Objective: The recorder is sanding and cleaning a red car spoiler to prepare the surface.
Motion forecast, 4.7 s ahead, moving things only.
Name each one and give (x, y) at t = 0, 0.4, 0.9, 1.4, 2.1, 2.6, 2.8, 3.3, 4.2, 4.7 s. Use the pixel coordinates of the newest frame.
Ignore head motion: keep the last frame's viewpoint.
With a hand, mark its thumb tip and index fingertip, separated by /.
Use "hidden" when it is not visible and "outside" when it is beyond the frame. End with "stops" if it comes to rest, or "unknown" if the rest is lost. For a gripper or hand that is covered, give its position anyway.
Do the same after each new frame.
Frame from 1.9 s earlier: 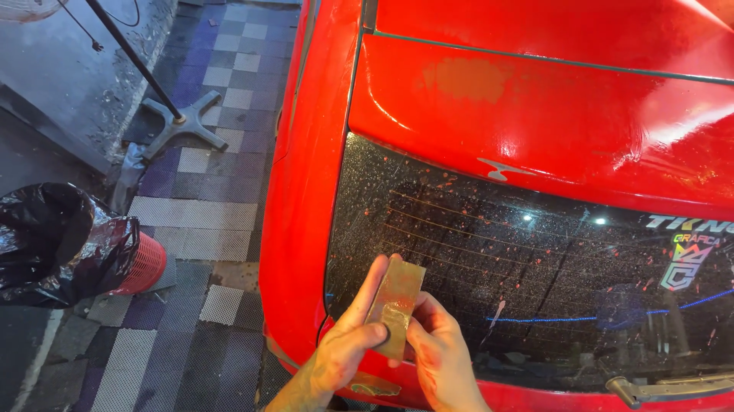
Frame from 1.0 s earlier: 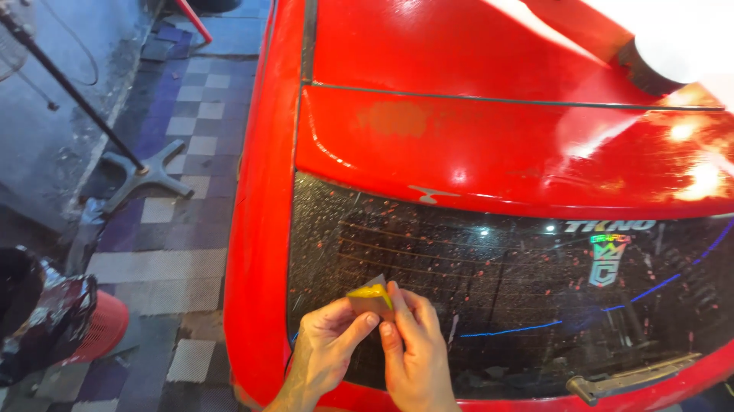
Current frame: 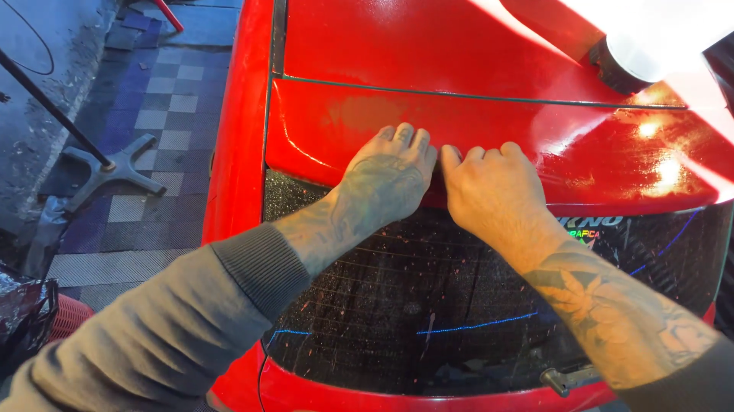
yellow sanding block wrapped in sandpaper: (424, 176) (436, 146) (441, 133) (441, 111) (441, 170) (440, 132) (446, 136) (442, 190) (464, 199) (479, 204)
left hand: (419, 166)/(413, 154) (411, 145)/(410, 131) (422, 134)/(418, 122) (418, 120)/(421, 104) (418, 177)/(417, 165) (419, 145)/(415, 138) (424, 125)/(422, 113) (420, 183)/(410, 180) (441, 166)/(441, 152) (449, 196)/(447, 181)
right hand: (459, 173)/(463, 165) (462, 154)/(464, 147) (464, 138)/(469, 135) (462, 129)/(464, 122) (467, 176)/(468, 165) (462, 154)/(462, 145) (468, 134)/(470, 123) (470, 176)/(472, 171) (500, 185)/(497, 169) (506, 202)/(503, 188)

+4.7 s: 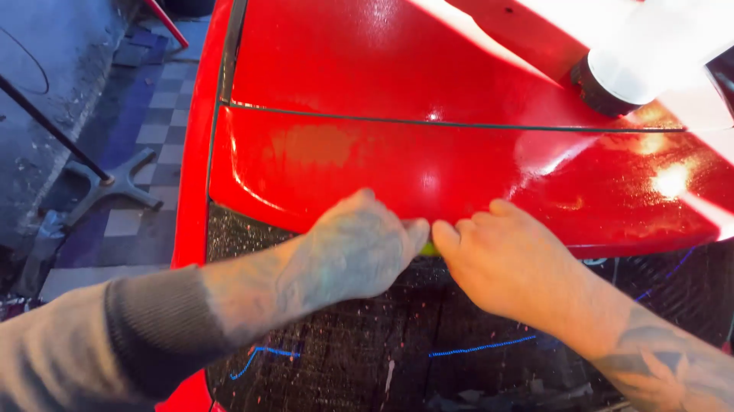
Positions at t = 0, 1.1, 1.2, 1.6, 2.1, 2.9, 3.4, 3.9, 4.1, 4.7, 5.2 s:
yellow sanding block wrapped in sandpaper: (429, 246) (340, 332) (332, 324) (451, 150) (450, 140) (455, 141) (486, 137) (453, 123) (439, 129) (404, 118) (308, 132)
left hand: (395, 236)/(397, 218) (331, 363)/(331, 331) (326, 370)/(322, 325) (201, 210)/(190, 190) (253, 127)/(246, 99) (254, 133)/(250, 110) (250, 132)/(248, 111) (253, 132)/(250, 111) (249, 129)/(246, 106) (248, 128)/(244, 105) (231, 122)/(228, 91)
right hand: (457, 245)/(455, 228) (345, 332)/(344, 326) (331, 333)/(333, 315) (445, 142)/(475, 159) (426, 133)/(463, 155) (451, 136)/(482, 143) (476, 123)/(506, 149) (432, 121)/(458, 136) (418, 131)/(447, 139) (381, 123)/(411, 136) (305, 133)/(337, 141)

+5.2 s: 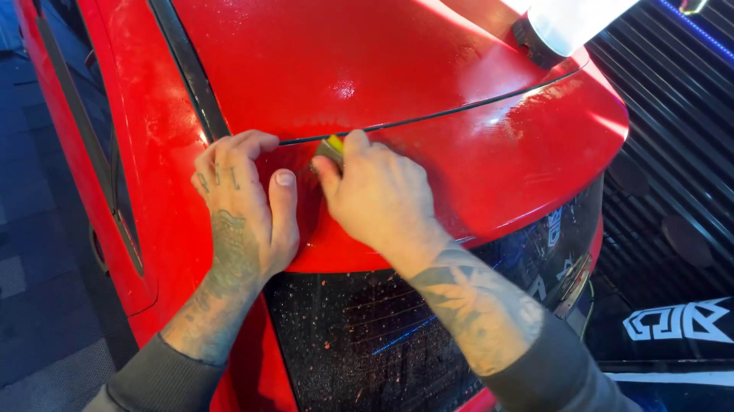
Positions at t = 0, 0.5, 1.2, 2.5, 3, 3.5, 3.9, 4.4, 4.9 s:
yellow sanding block wrapped in sandpaper: (333, 153) (347, 172) (466, 146) hidden hidden (510, 99) (531, 104) (577, 117) (589, 116)
left hand: (284, 176)/(269, 139) (281, 175)/(261, 137) (284, 169)/(263, 139) (560, 217)/(468, 170) (448, 191)/(347, 177) (372, 177)/(268, 172) (561, 167)/(505, 120) (450, 163)/(368, 138) (571, 213)/(524, 156)
right hand: (335, 157)/(364, 155) (337, 182)/(370, 182) (453, 153)/(470, 152) unknown

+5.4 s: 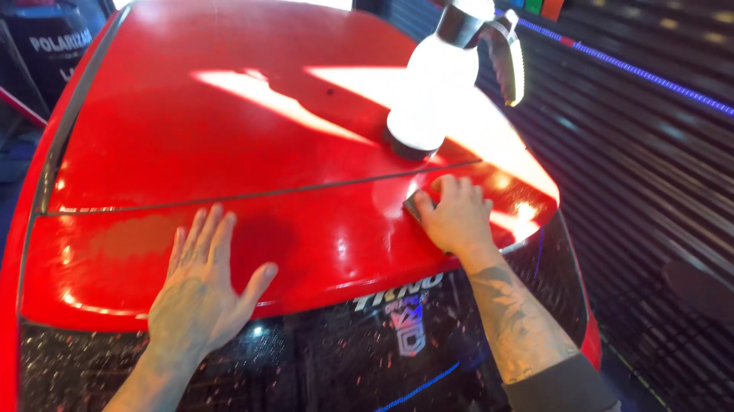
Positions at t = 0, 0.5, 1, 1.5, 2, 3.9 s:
yellow sanding block wrapped in sandpaper: (422, 214) (431, 227) stops
white pump spray bottle: (434, 89) (445, 91) (356, 172) (200, 316) (232, 367) hidden
left hand: (272, 271)/(225, 215) (267, 263)/(223, 222) (234, 278)/(205, 233) (71, 339)/(37, 296) (158, 280)/(143, 252) outside
right hand: (433, 182)/(453, 173) outside/(497, 45) unknown

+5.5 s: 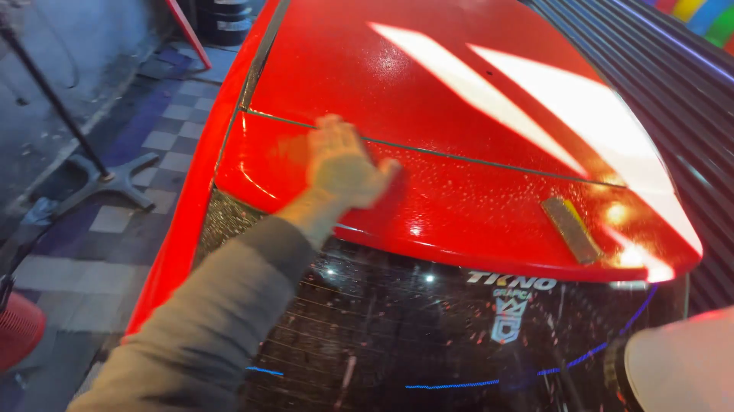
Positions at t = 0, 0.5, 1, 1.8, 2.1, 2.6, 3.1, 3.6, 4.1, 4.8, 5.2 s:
yellow sanding block wrapped in sandpaper: (571, 230) (571, 230) (571, 230) (563, 211) (551, 198) (366, 159) (420, 151) (367, 158) (353, 159) (375, 140) (377, 163)
white pump spray bottle: hidden hidden (648, 171) (665, 155) stops
left hand: (396, 161)/(342, 121) (390, 182)/(343, 139) (435, 206)/(400, 164) (416, 188)/(393, 152) (310, 164)/(297, 133) (293, 181)/(286, 143) (297, 184)/(290, 139) stops

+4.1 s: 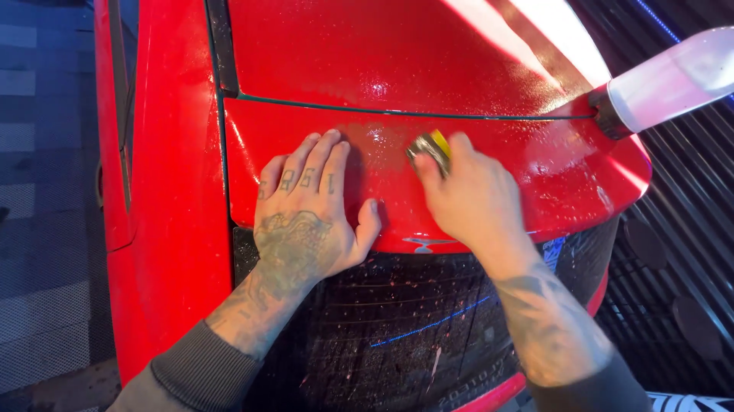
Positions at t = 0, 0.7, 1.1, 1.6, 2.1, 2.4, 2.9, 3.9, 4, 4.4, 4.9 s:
yellow sanding block wrapped in sandpaper: (430, 151) (457, 123) (466, 154) (450, 152) (499, 133) (445, 202) (437, 173) (415, 136) (422, 176) (418, 183) (480, 230)
right hand: (443, 145)/(471, 145) (445, 139)/(471, 140) (458, 152)/(486, 151) (448, 148)/(477, 142) (491, 140)/(510, 128) (463, 211)/(453, 178) (466, 188)/(451, 164) (447, 152)/(435, 136) (457, 187)/(440, 165) (455, 194)/(437, 172) (495, 215)/(479, 195)

